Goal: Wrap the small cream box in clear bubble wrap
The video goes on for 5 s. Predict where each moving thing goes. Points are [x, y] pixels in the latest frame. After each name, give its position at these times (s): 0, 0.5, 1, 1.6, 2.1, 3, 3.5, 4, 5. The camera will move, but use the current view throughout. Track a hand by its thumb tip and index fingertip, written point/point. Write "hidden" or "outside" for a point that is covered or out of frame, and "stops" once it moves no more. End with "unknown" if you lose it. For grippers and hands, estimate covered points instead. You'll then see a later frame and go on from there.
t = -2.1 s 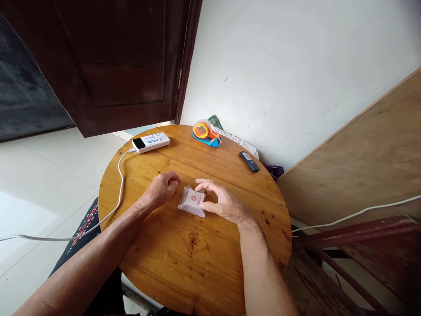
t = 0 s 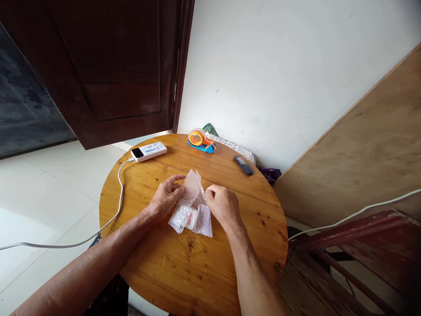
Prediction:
small cream box: [190, 218] [189, 220] [185, 228] [185, 228] [198, 214] [241, 217] stops
clear bubble wrap sheet: [191, 206] [194, 206] [192, 217] [194, 208] [189, 202] [191, 206] [192, 209] [194, 207] [189, 210]
left hand: [188, 189]/[186, 179] [190, 191]/[189, 176] [187, 191]/[182, 178] [176, 190]/[183, 183] [184, 218]/[194, 189] unknown
right hand: [210, 191]/[206, 199] [210, 190]/[208, 182] [213, 188]/[212, 176] [221, 183]/[222, 171] [199, 219]/[192, 208] [166, 204]/[160, 205] [214, 223]/[210, 207] [209, 222]/[209, 205] [231, 217]/[232, 202]

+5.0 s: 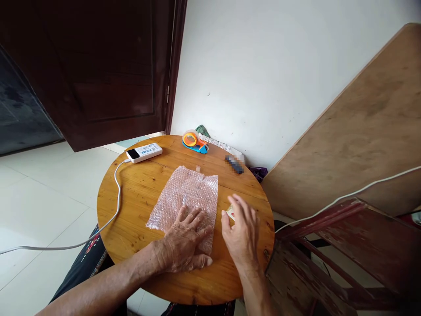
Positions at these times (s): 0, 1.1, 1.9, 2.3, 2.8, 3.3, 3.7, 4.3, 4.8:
small cream box: [233, 213] [193, 198] [189, 201] stops
clear bubble wrap sheet: [186, 206] [186, 206] [186, 206] [186, 206] [187, 204] [191, 190] [190, 189] [187, 202] [187, 202]
right hand: [225, 211]/[225, 197] [191, 203]/[193, 188] [190, 208]/[189, 193] [189, 208]/[188, 192] [200, 202]/[198, 189] [194, 209]/[197, 196] [198, 202]/[199, 206] [203, 204]/[199, 191] [193, 205]/[189, 189]

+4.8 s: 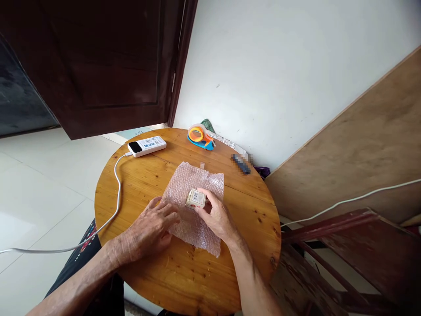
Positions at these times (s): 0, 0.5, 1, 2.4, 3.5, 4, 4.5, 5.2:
clear bubble wrap sheet: [194, 206] [201, 193] [199, 192] [191, 194] [195, 192] [206, 204] [202, 203] [203, 201]
left hand: [166, 227]/[178, 225] [190, 195]/[189, 196] [191, 193]/[189, 194] [186, 198]/[186, 195] [191, 201]/[191, 202] [188, 211]/[192, 214] [190, 208]/[196, 210] [192, 214]/[199, 209]
right hand: [199, 206]/[195, 189] [213, 209]/[211, 190] [206, 200]/[209, 204] [198, 214]/[192, 210] [193, 211]/[192, 205] [217, 209]/[215, 207] [214, 210]/[219, 221] [212, 216]/[206, 214]

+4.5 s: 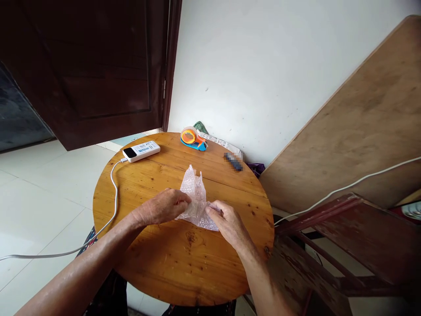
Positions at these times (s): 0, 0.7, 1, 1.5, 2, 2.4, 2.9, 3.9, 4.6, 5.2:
clear bubble wrap sheet: [195, 200] [196, 199] [197, 199] [193, 196] [189, 194] [189, 196] [190, 197] [191, 195] stops
left hand: [185, 206]/[190, 208] [187, 212]/[193, 207] [188, 213]/[194, 207] [191, 213]/[193, 208] [190, 214]/[193, 195] [187, 209]/[192, 196] [185, 211]/[191, 194] [185, 212]/[197, 205] [186, 212]/[196, 203] [185, 211]/[192, 206]
right hand: [207, 206]/[213, 217] [206, 213]/[201, 211] [205, 209]/[209, 218] [199, 202]/[202, 189] [195, 209]/[194, 191] [198, 213]/[195, 186] [200, 197]/[197, 185] [195, 190]/[190, 180] [190, 182]/[193, 183] [194, 180]/[197, 179]

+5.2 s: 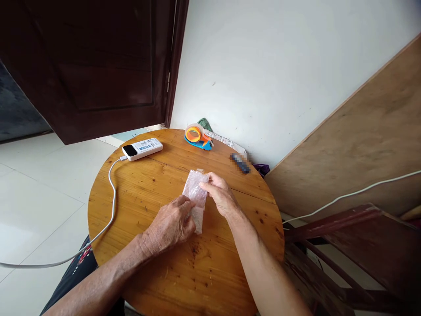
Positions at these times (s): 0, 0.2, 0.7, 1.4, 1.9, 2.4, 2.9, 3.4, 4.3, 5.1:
clear bubble wrap sheet: [196, 198] [196, 202] [196, 210] [191, 225] [192, 208] [192, 207] [191, 207] [192, 208] [194, 213] [192, 213]
left hand: [188, 218]/[196, 213] [188, 216]/[193, 209] [185, 213]/[184, 205] [185, 222]/[196, 209] [193, 209]/[192, 193] [190, 210]/[189, 193] [192, 209]/[187, 181] [196, 213]/[193, 180] [196, 217]/[196, 185] [195, 212]/[195, 184]
right hand: [200, 184]/[202, 183] [200, 195]/[203, 193] [204, 211]/[206, 211] [201, 226]/[193, 229] [193, 198]/[195, 199] [199, 195]/[194, 189] [197, 199]/[196, 189] [197, 191]/[199, 182] [201, 194]/[202, 186] [201, 196]/[198, 197]

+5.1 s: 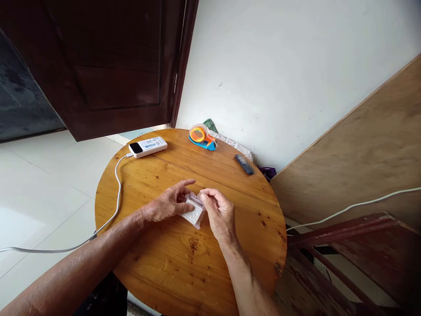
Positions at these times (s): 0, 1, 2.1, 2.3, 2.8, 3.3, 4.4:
small cream box: [193, 212] [192, 203] [191, 202] [193, 204] [193, 202] [192, 202] hidden
left hand: [196, 209]/[197, 182] [186, 207]/[193, 197] [182, 209]/[196, 201] [183, 208]/[195, 204] [186, 207]/[199, 203] [183, 193]/[188, 192] [189, 201]/[191, 200]
right hand: [202, 194]/[200, 195] [203, 190]/[198, 193] [198, 204]/[195, 208] [203, 203]/[199, 208] [202, 207]/[196, 208] [211, 197]/[207, 200] [200, 203]/[192, 200]

